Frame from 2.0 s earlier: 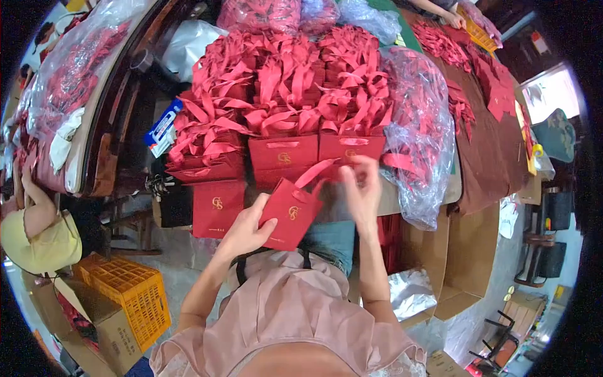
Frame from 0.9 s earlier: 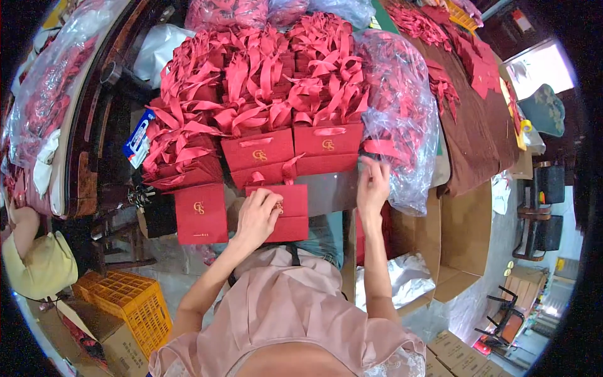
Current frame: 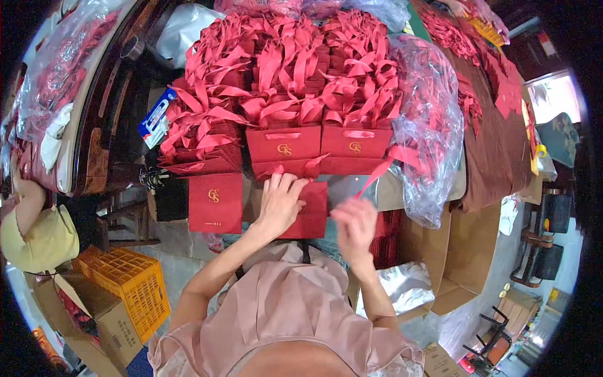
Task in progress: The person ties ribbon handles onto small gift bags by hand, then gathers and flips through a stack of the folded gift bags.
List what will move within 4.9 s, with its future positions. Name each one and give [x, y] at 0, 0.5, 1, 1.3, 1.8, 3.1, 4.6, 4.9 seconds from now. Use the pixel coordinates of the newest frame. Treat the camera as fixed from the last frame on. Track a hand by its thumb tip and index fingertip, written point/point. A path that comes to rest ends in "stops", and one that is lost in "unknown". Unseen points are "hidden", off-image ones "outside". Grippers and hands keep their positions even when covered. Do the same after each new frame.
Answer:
red ribbon handle: [375, 176] [366, 202] [364, 203] [363, 203] [362, 204] [317, 188] [305, 183] [303, 184]
left hand: [301, 204]/[305, 181] [301, 204]/[305, 186] [301, 197]/[307, 186] [300, 197]/[305, 189] [296, 197]/[297, 187] [292, 187]/[287, 182] [294, 193]/[295, 188] [298, 201]/[298, 196]
right hand: [335, 216]/[335, 213] [318, 200]/[321, 197] [313, 193]/[317, 192] [310, 192]/[314, 191] [310, 193]/[313, 190] [326, 195]/[328, 192] [304, 199]/[304, 190] [307, 187]/[306, 183]

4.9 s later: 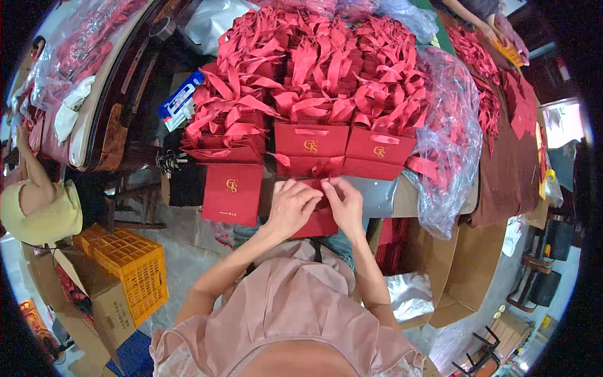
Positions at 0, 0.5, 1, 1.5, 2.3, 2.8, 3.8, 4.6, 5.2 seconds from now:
small red gift bag with gold logo: [317, 211] [305, 208] [302, 209] [308, 206] [317, 208] [318, 207] [318, 211] [317, 203] [320, 205]
red ribbon handle: [322, 183] [317, 186] [315, 186] [317, 181] [323, 227] [324, 194] [320, 220] [331, 180] [343, 154]
left hand: [316, 199]/[317, 194] [297, 197]/[294, 180] [298, 193]/[299, 184] [300, 190]/[300, 183] [307, 203]/[313, 199] [311, 201]/[307, 194] [310, 180]/[307, 178] [306, 192]/[293, 167] [313, 213]/[298, 176]
right hand: [326, 186]/[325, 182] [309, 197]/[314, 195] [308, 196]/[313, 197] [310, 192]/[313, 190] [319, 197]/[315, 194] [322, 174]/[318, 174] [323, 180]/[327, 179] [340, 170]/[341, 173] [364, 125]/[364, 128]

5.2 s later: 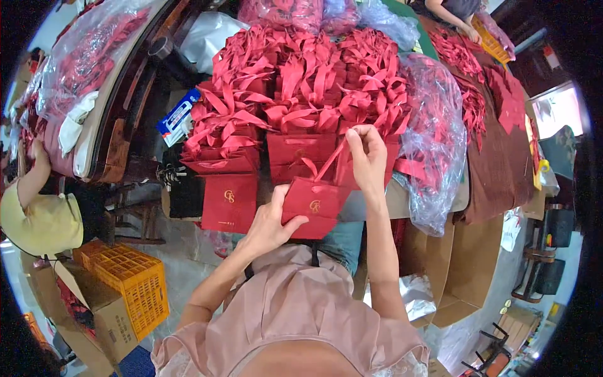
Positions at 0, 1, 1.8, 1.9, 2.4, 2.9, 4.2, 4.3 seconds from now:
small red gift bag with gold logo: [312, 208] [302, 166] stops
small red gift bag with gold logo: [230, 203] [230, 203] [230, 203] [230, 203] [230, 203] [230, 203] [277, 221] [279, 221]
red ribbon handle: hidden hidden [392, 190] [370, 201] [302, 211] [306, 203] [289, 204] [290, 204]
left hand: [307, 218]/[291, 184] [292, 185]/[273, 159] [312, 211]/[314, 204] [317, 209]/[322, 211] [306, 202]/[312, 199] [302, 219]/[298, 199] [277, 211]/[278, 203] [279, 210]/[281, 203]
right hand: [349, 132]/[350, 135] [332, 194]/[333, 187] [384, 197]/[389, 193] [360, 211]/[364, 207] [309, 231]/[308, 225] [313, 204]/[315, 201] [294, 215]/[297, 212] [295, 214]/[298, 212]

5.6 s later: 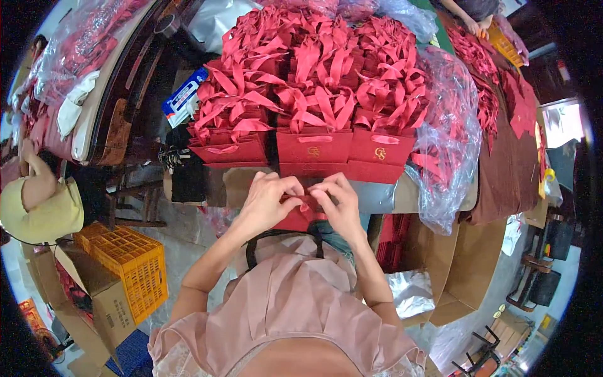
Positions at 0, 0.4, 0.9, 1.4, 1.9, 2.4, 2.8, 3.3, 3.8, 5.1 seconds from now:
small red gift bag with gold logo: [295, 213] [272, 199] [292, 212] [295, 201] [311, 196] [328, 197] [334, 210] [332, 208] [330, 210] [320, 211]
red ribbon handle: [307, 207] [314, 216] [330, 214] [300, 192] [326, 197] [335, 169] [342, 176] [356, 179] [346, 186] [341, 179]
left hand: [298, 202]/[298, 196] [306, 211]/[307, 210] [312, 219]/[311, 216] [294, 192]/[292, 187] [312, 187]/[309, 182] [328, 184]/[327, 171] [330, 207]/[325, 185] [333, 207]/[329, 191] [316, 204]/[319, 194] [307, 202]/[305, 190]
right hand: [311, 196]/[315, 188] [317, 203]/[314, 197] [336, 174]/[334, 177] [336, 206]/[341, 200] [340, 220]/[345, 220] [349, 171]/[349, 169] [353, 171]/[352, 167] [369, 175]/[368, 168] [364, 183]/[371, 177] [317, 198]/[323, 197]

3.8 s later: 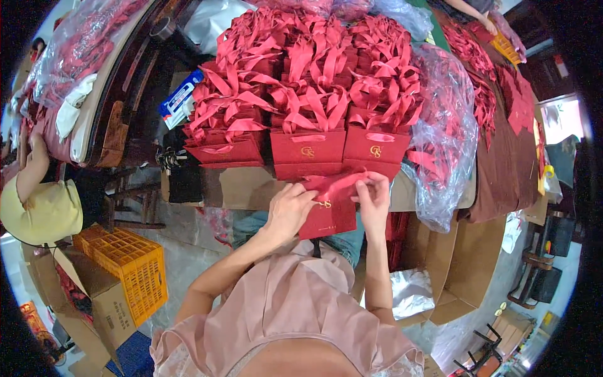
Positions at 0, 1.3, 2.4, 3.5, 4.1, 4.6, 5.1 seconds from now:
small red gift bag with gold logo: [326, 208] [316, 210] [319, 212] [320, 214] [318, 215] [320, 216] [318, 223]
red ribbon handle: [341, 184] [336, 177] [320, 191] [324, 204] [323, 206] [338, 200] [357, 182]
left hand: [312, 203]/[315, 193] [303, 201]/[300, 189] [313, 206]/[312, 202] [318, 202]/[312, 196] [318, 199]/[313, 194] [309, 215]/[308, 188] [297, 220]/[301, 205]
right hand: [359, 181]/[367, 175] [313, 197]/[319, 196] [325, 196]/[326, 193] [324, 186]/[324, 177] [322, 190]/[321, 188] [341, 180]/[337, 180] [375, 164]/[369, 164]

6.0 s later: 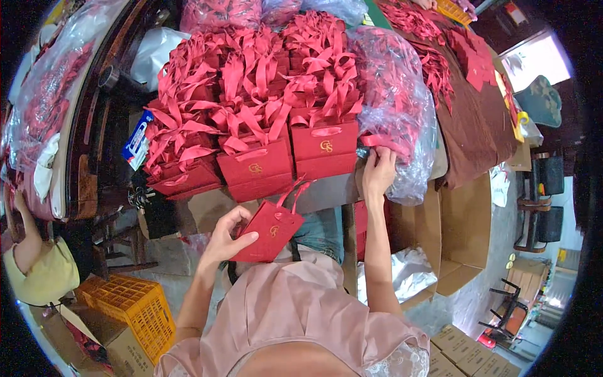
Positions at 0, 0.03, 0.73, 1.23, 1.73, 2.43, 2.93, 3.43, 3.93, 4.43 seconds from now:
small red gift bag with gold logo: [269, 233] [269, 233] [260, 239] [276, 234] [282, 231] [287, 213] [286, 215] [289, 214] [290, 214] [258, 208]
red ribbon handle: [298, 188] [297, 188] [276, 196] hidden hidden hidden hidden hidden hidden hidden
red ribbon handle: [384, 143] [384, 143] [360, 157] [332, 172] [323, 182] [353, 179] [339, 187] [339, 189] [337, 189] [305, 214]
left hand: [257, 235]/[251, 224] [257, 234]/[250, 224] [252, 230]/[255, 194] [268, 222]/[267, 197] [280, 221]/[278, 196] [281, 206]/[275, 197] [286, 205]/[284, 197] [287, 206]/[290, 199] [284, 207]/[286, 202] [286, 212]/[293, 203]
right hand: [373, 151]/[379, 150] [373, 152]/[378, 151] [346, 194]/[351, 194] [285, 204]/[284, 190] [280, 201]/[275, 195] [316, 198]/[318, 195] [296, 206]/[301, 204] [296, 203]/[300, 201] [299, 202]/[304, 195] [299, 202]/[296, 198]

